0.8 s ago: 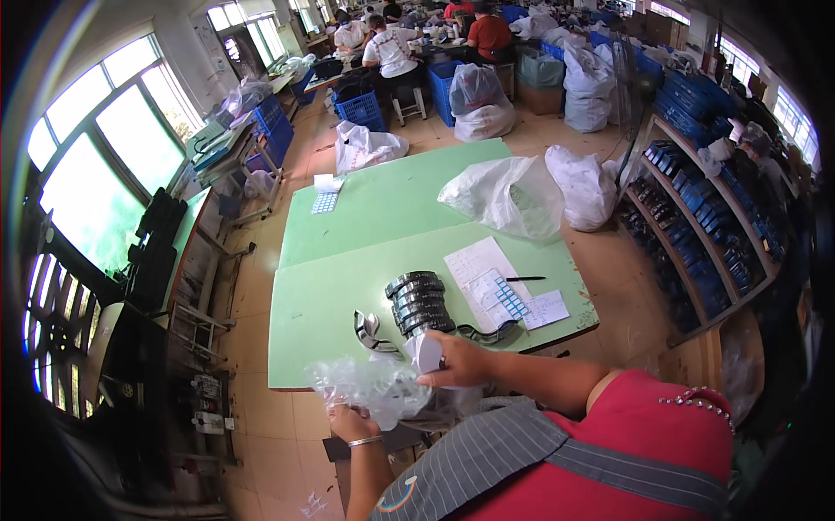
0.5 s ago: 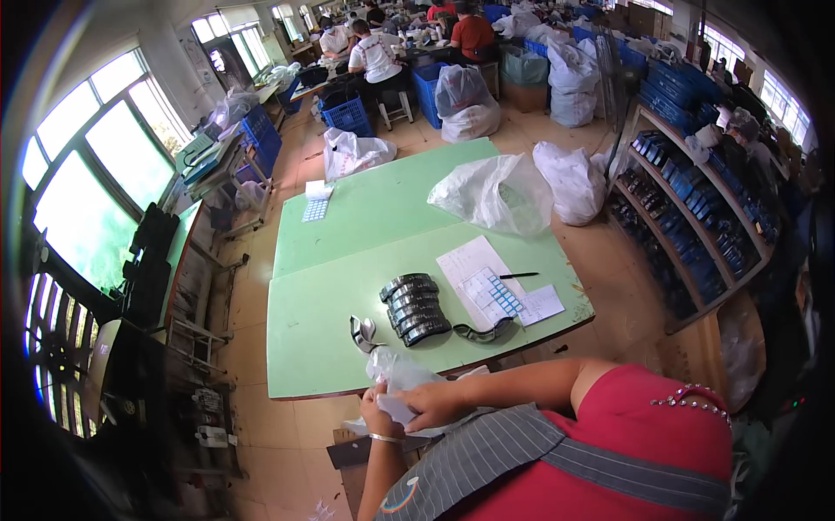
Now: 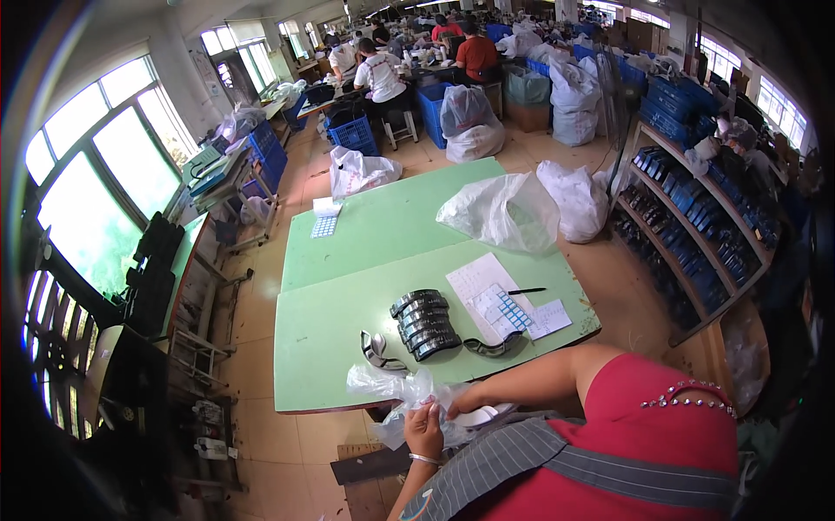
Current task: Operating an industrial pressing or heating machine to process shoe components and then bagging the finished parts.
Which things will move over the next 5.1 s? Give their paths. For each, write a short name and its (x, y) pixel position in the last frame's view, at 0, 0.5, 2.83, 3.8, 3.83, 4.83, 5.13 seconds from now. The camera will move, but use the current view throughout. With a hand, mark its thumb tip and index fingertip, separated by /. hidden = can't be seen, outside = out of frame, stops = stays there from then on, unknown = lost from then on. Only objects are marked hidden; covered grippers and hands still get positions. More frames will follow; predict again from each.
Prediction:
clear plastic bag: (402, 396) (408, 406) (291, 309) (304, 320) stops
stack of white curved pieces: (478, 415) hidden hidden (306, 303) stops
bundle of dark shoe straps: (493, 346) (493, 346) (316, 334) (308, 318) stops
bundle of dark shoe straps: (373, 353) (373, 353) (373, 353) (373, 353) (373, 353) (353, 341) (338, 318)
clear plastic bag: hidden hidden hidden (328, 415) (326, 408) (241, 403) (274, 399)
left hand: (434, 407)/(432, 403) (431, 413)/(432, 411) (305, 330)/(307, 328) (294, 434)/(299, 424) (291, 430)/(295, 422) (242, 416)/(223, 403) (289, 425)/(291, 412)
right hand: (445, 421)/(445, 418) (453, 440)/(453, 436) (310, 322)/(315, 328) (342, 377)/(338, 383) (343, 379)/(340, 384) (387, 364)/(399, 352) (379, 333)/(388, 323)

